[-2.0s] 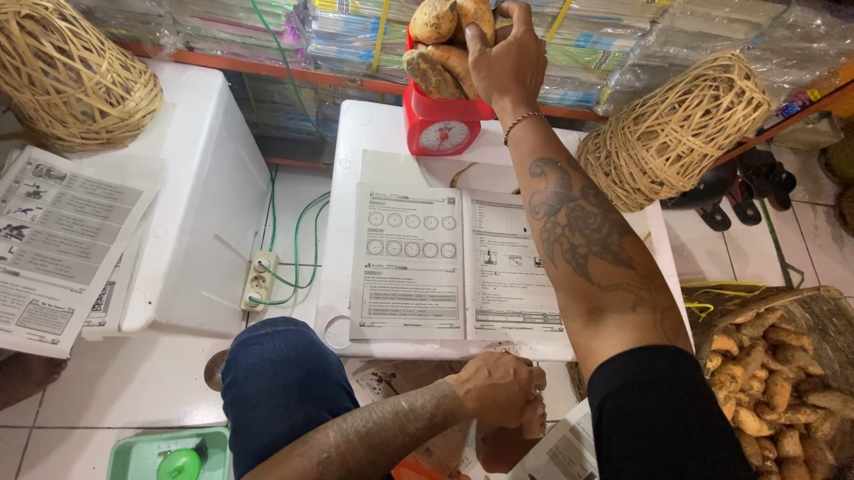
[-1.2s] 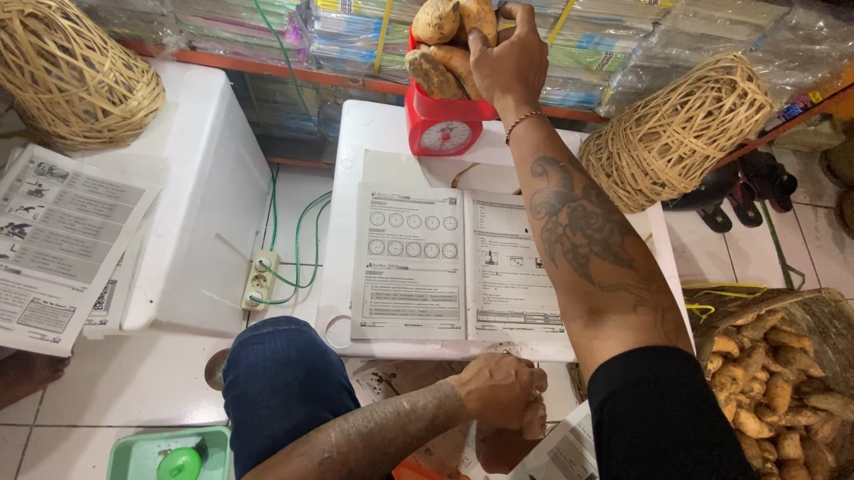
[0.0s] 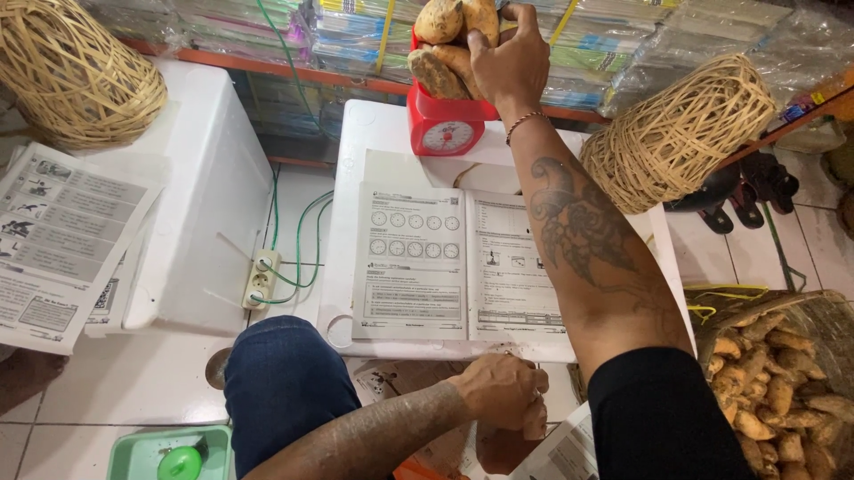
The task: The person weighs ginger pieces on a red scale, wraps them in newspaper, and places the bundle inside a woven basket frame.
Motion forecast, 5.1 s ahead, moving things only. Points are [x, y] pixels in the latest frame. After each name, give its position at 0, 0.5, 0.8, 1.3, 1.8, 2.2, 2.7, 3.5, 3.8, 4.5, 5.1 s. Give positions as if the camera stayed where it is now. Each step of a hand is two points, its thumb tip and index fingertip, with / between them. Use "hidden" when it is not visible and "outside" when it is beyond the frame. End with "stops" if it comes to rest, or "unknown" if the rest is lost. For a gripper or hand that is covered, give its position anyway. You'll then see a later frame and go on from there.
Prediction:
small woven basket: [698, 115] [698, 115] [698, 115] [698, 115] [698, 115] [698, 115] [698, 115] [698, 115] [698, 115] [698, 115] [716, 116]
long ginger piece: [480, 20] [481, 20] [480, 20] [480, 18] [481, 20] [480, 20] [481, 19] [481, 19] [478, 18] [488, 38] [488, 38]
right hand: [474, 32]/[500, 16] [472, 31]/[498, 16] [471, 30]/[498, 15] [477, 21]/[501, 14] [471, 31]/[498, 17] [472, 29]/[494, 19] [469, 29]/[494, 20] [468, 27]/[495, 20] [477, 24]/[500, 18] [531, 123]/[520, 120] [737, 114]/[803, 96]

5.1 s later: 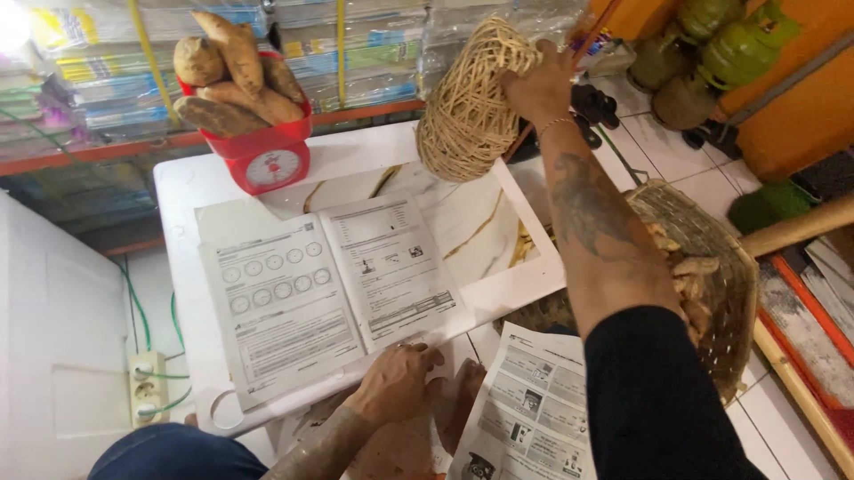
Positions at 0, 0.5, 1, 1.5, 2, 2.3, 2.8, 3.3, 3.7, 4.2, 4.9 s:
small woven basket: [486, 77] [476, 84] [499, 53] [524, 76] [408, 252] [404, 246] [391, 251] [375, 250] [369, 249] stops
printed paper sheet with pictures: [531, 416] [531, 416] [531, 416] [531, 416] [531, 416] [531, 416] [531, 416] [531, 416] [531, 416] [531, 416] [549, 446]
left hand: [434, 376]/[438, 365] [438, 380]/[445, 365] [438, 380]/[445, 364] [432, 322]/[432, 298] [363, 281]/[371, 259] [357, 285]/[350, 251] [352, 273]/[345, 275] [342, 268]/[318, 266] [334, 264]/[316, 267] [320, 265]/[279, 257] [504, 464]/[477, 375]
right hand: [498, 71]/[539, 41] [476, 60]/[523, 47] [519, 5]/outside [603, 88]/[590, 85] [490, 217]/[461, 233] [446, 247]/[445, 222] [434, 228]/[443, 228] [443, 223]/[446, 220] [446, 224]/[442, 224] [479, 284]/[472, 271] [522, 373]/[531, 374]

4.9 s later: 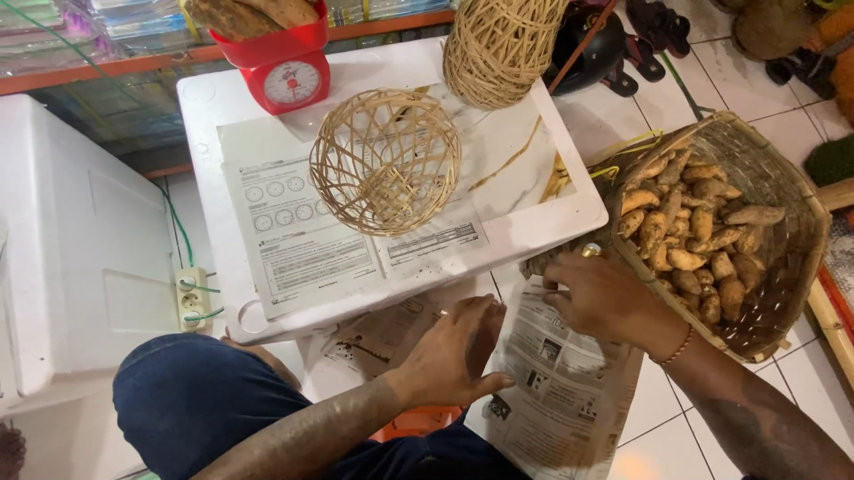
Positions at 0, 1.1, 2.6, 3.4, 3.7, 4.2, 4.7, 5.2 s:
printed paper sheet with pictures: [560, 373] [535, 231] [398, 190] [395, 195] [400, 201] [404, 210] [419, 222] [410, 229]
left hand: [511, 381]/[491, 298] [265, 187]/[300, 185] [322, 170]/[318, 158] [336, 186]/[320, 159] [338, 190]/[325, 157] [336, 201]/[326, 161] [341, 197]/[332, 160] [344, 183]/[341, 166]
right hand: [539, 301]/[549, 303] [638, 134]/[627, 97] [492, 136]/[491, 116] [372, 210]/[368, 193] [361, 195]/[364, 204] [372, 217]/[372, 205] [410, 209]/[414, 204] [372, 220]/[373, 203]

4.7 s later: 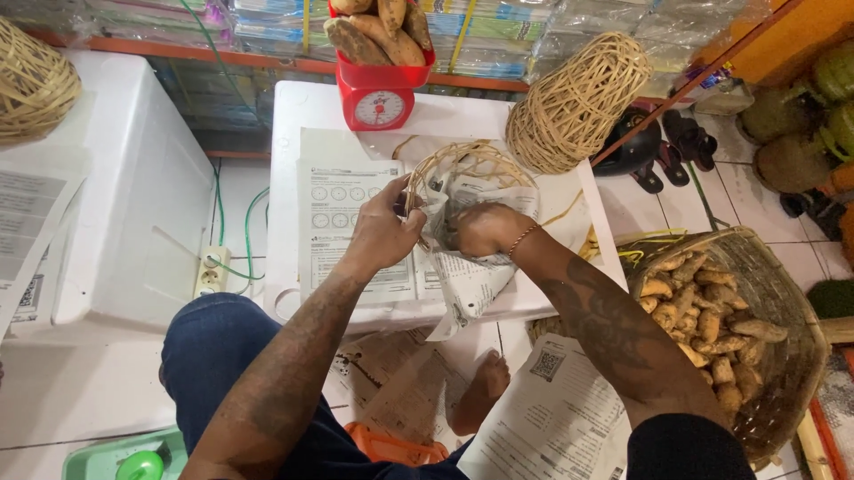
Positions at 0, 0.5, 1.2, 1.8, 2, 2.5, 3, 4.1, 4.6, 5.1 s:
small woven basket: [470, 200] [471, 203] [464, 200] [484, 214] [474, 210] [467, 209] [469, 221] [478, 216] stops
printed paper sheet with pictures: [467, 253] [466, 257] [474, 256] [494, 217] [487, 213] [479, 187] [483, 201] [478, 190] stops
printed paper sheet with QR code: [547, 417] [547, 417] [547, 417] [547, 417] [547, 417] [547, 417] [547, 417] [567, 425] [568, 422] [660, 422]
left hand: [415, 214]/[412, 180] [422, 202]/[418, 187] [416, 205]/[407, 172] [419, 204]/[411, 218] [410, 190]/[402, 197] [415, 209]/[402, 180] [414, 215]/[410, 190] [421, 212]/[408, 197] [425, 211]/[410, 199] [422, 210]/[410, 206]
right hand: [459, 240]/[460, 237] [431, 241]/[432, 226] [443, 219]/[448, 214] [445, 301]/[448, 265] [455, 283]/[461, 280] [527, 236]/[518, 231] [502, 296]/[489, 269] [601, 380]/[613, 351] [614, 378]/[619, 370] [686, 370]/[646, 320]

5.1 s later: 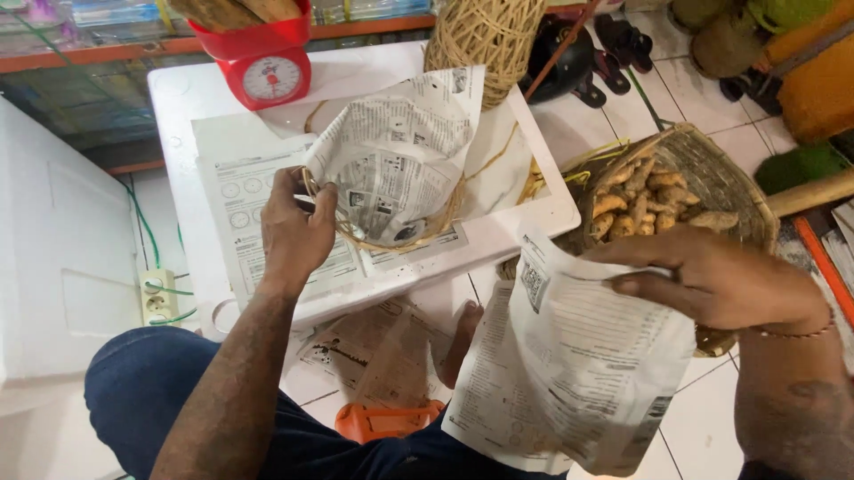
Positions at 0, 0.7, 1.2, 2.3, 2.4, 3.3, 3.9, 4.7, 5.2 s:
printed paper sheet with QR code: [598, 353] [454, 182] [387, 191] [382, 176] [381, 175] [370, 172] [369, 188] [370, 191] [378, 184]
left hand: [328, 187]/[316, 185] [324, 186]/[307, 178] [325, 195]/[313, 185] [332, 185]/[318, 170] [328, 185]/[316, 171] [319, 176]/[315, 180] [323, 181]/[312, 173] [308, 164]/[317, 185] [333, 192]/[324, 206]
right hand: [620, 295]/[575, 252] [483, 151]/[484, 143] [524, 134]/[531, 129] [474, 148]/[499, 129] [471, 146]/[500, 123] [378, 194]/[370, 164] [354, 202]/[357, 198] [337, 193]/[368, 190] [347, 199]/[349, 199]

